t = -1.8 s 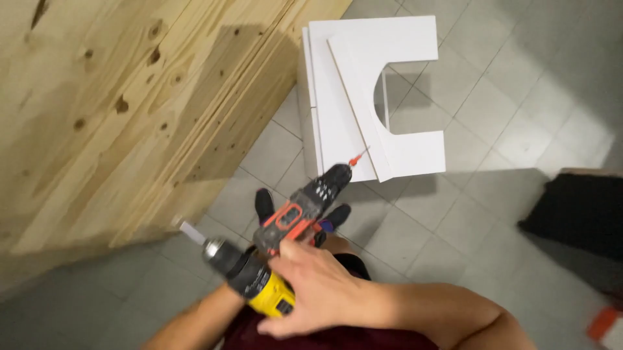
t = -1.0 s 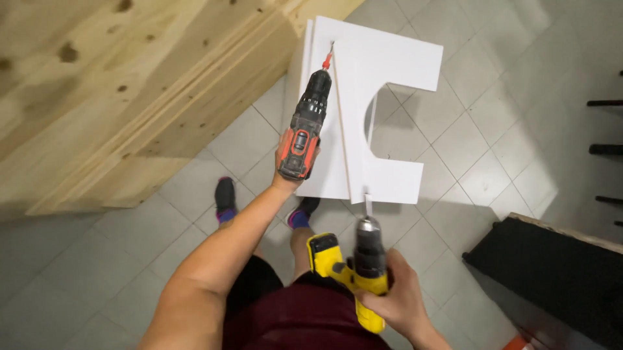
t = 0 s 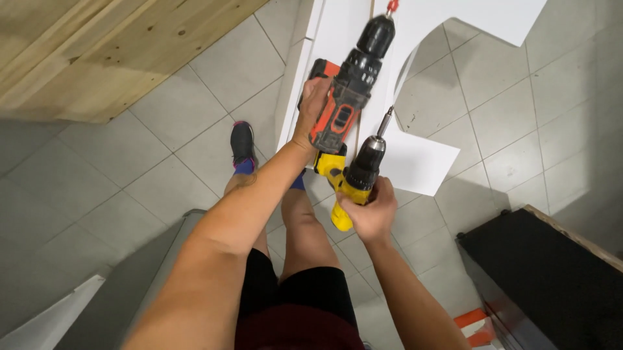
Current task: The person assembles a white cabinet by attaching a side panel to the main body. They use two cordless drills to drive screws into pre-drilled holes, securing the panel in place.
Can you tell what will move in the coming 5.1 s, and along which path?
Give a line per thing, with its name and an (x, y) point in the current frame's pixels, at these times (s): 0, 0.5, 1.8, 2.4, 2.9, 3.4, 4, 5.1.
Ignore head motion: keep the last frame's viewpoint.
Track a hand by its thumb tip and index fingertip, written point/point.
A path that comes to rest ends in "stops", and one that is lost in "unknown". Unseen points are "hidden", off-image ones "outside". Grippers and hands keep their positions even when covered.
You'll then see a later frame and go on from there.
red and black cordless drill: (349, 92) (348, 97) (335, 99) stops
yellow cordless drill: (354, 183) (355, 172) (343, 171) stops
long narrow white board: (375, 102) (375, 102) (464, 112) (575, 155) outside hidden outside (191, 28)
left hand: (349, 108)/(341, 85) (344, 122)/(332, 86) (276, 219)/(277, 209) (298, 218)/(299, 205) outside/(33, 194) unknown
right hand: (342, 195)/(366, 185) (340, 179)/(363, 175) (448, 174)/(438, 173) (493, 319)/(418, 280) (169, 320)/(77, 300) outside outside (255, 110)/(275, 98)

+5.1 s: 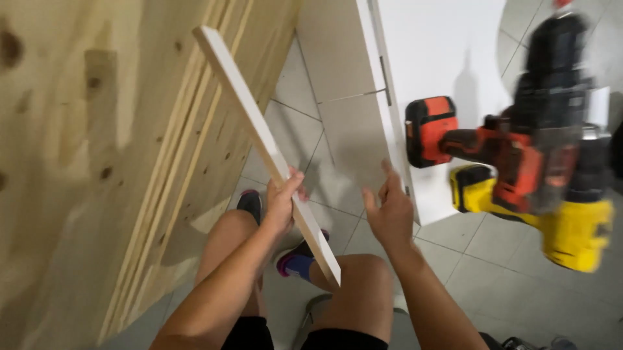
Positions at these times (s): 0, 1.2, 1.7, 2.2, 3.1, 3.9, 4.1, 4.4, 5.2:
long narrow white board: (273, 160) (243, 155) (246, 188) (263, 193) (372, 149) (400, 160) (399, 164) (400, 158) (403, 141)
white hinged cabinet door: (365, 151) (346, 150) (345, 190) (335, 201) (333, 211) (336, 212) (338, 213) (342, 207) (346, 203)
left hand: (302, 176)/(296, 175) (233, 128)/(263, 142) (247, 182)/(263, 202) (311, 164)/(304, 183) (397, 104)/(393, 107) (391, 83)/(396, 81) (385, 84)/(401, 89) (385, 87)/(395, 92) (387, 73)/(398, 81)
right hand: (368, 194)/(381, 169) (368, 154)/(374, 141) (328, 193)/(332, 180) (322, 225)/(321, 213) (325, 238)/(322, 230) stops

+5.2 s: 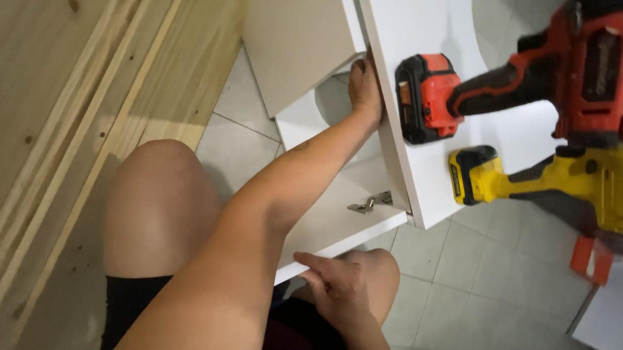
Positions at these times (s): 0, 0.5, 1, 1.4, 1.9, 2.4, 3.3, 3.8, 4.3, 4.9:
long narrow white board: (387, 136) (392, 133) (388, 121) (380, 120) (377, 113) (377, 100) (388, 96) (385, 90) (384, 85) (393, 101)
white hinged cabinet door: (326, 219) (326, 223) (319, 235) (306, 234) (299, 242) (296, 239) (311, 206) (311, 205) (315, 207) (308, 212)
left hand: (368, 48)/(374, 69) (366, 52)/(381, 58) (376, 75)/(383, 83) (386, 95)/(394, 78) (386, 101)/(392, 78) (392, 105)/(392, 84) (383, 108)/(369, 111) (387, 101)/(378, 110) (398, 100)/(382, 107) (403, 132)/(401, 121)
right hand: (304, 270)/(300, 259) (306, 269)/(302, 260) (308, 270)/(304, 260) (306, 274)/(303, 261) (410, 245)/(416, 233) (328, 248)/(323, 237) (325, 218)/(338, 208) (322, 220)/(337, 209) (325, 224)/(339, 211) (326, 225)/(338, 215)

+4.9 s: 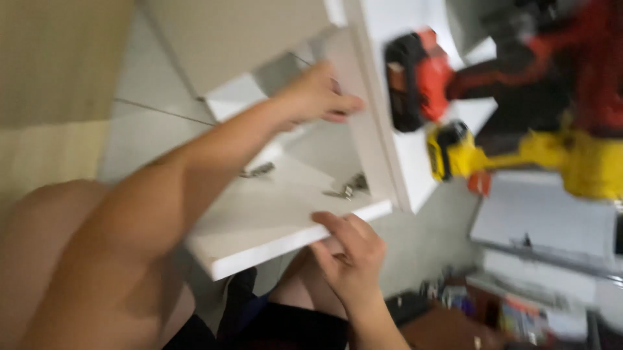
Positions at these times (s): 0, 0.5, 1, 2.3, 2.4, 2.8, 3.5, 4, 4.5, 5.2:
long narrow white board: (350, 73) (347, 76) (345, 76) (345, 72) (346, 73) (344, 74) (343, 67) (344, 75) (344, 61) (345, 68)
left hand: (367, 109)/(360, 94) (357, 108)/(358, 89) (355, 108)/(354, 86) (357, 108)/(351, 88) (356, 109)/(350, 89) (356, 108)/(351, 83) (356, 105)/(351, 83) (358, 114)/(354, 91) (361, 109)/(342, 94) (364, 110)/(335, 100)
right hand: (312, 238)/(318, 220) (360, 222)/(368, 210) (394, 198)/(418, 189) (379, 214)/(418, 188) (371, 221)/(419, 186) (369, 219)/(420, 187) (368, 219)/(421, 186) (372, 226)/(426, 193) (372, 218)/(423, 189) (370, 219)/(420, 190)

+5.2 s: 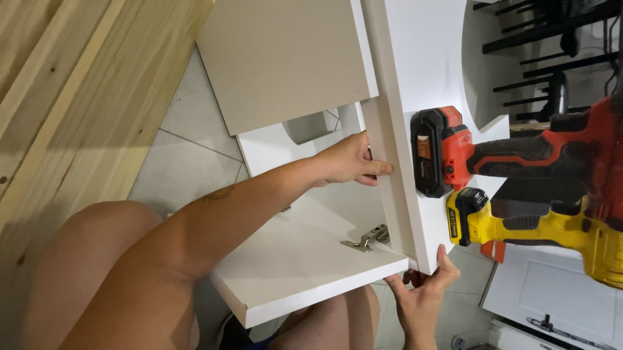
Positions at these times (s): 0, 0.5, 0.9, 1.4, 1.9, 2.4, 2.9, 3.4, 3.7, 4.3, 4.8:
long narrow white board: (380, 131) (378, 131) (380, 122) (386, 125) (381, 138) (383, 132) (383, 130) (382, 133) (381, 131) (376, 142) (362, 133)
left hand: (393, 169)/(366, 156) (394, 170)/(367, 158) (394, 170)/(393, 147) (396, 174)/(399, 155) (394, 170)/(387, 164) (394, 171)/(395, 158) (393, 170)/(398, 154) (392, 169)/(400, 155) (391, 169)/(400, 153) (385, 179)/(390, 158) (376, 175)/(383, 155)
right hand: (388, 273)/(439, 250) (387, 275)/(437, 252) (393, 273)/(443, 251) (403, 271)/(448, 251) (389, 274)/(441, 250) (393, 275)/(443, 251) (392, 277)/(444, 252) (391, 277)/(446, 251) (391, 276)/(445, 250) (381, 275)/(443, 249) (372, 274)/(433, 247)

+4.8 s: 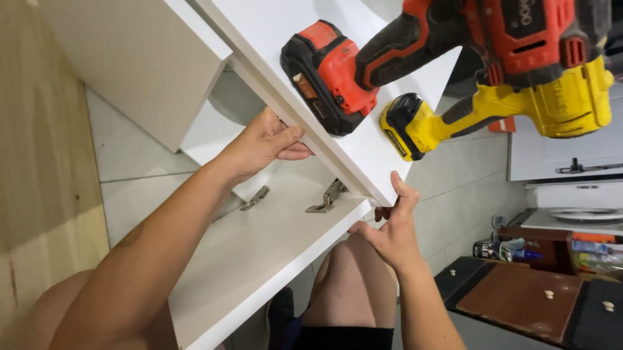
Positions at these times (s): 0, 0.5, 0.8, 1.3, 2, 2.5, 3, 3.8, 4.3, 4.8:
red and black cordless drill: (443, 34) (443, 34) (443, 34) (443, 34) (443, 34) (443, 34) (443, 34) (578, 159) (461, 278) (455, 285)
long narrow white board: (268, 92) (271, 93) (270, 92) (269, 88) (273, 89) (270, 90) (270, 91) (264, 96) (268, 105) (271, 113)
left hand: (304, 129)/(305, 102) (305, 127)/(309, 101) (303, 127)/(307, 103) (303, 126)/(301, 102) (311, 131)/(304, 106) (310, 136)/(302, 110) (307, 137)/(304, 114) (298, 123)/(298, 113) (290, 125)/(295, 129) (296, 138)/(287, 117)
right hand: (346, 228)/(396, 173) (355, 222)/(398, 173) (379, 205)/(398, 176) (380, 203)/(396, 176) (410, 176)/(402, 161) (387, 148)/(377, 125) (394, 83)/(462, 27) (502, 153)/(508, 124) (441, 277)/(461, 262) (446, 290)/(444, 266)

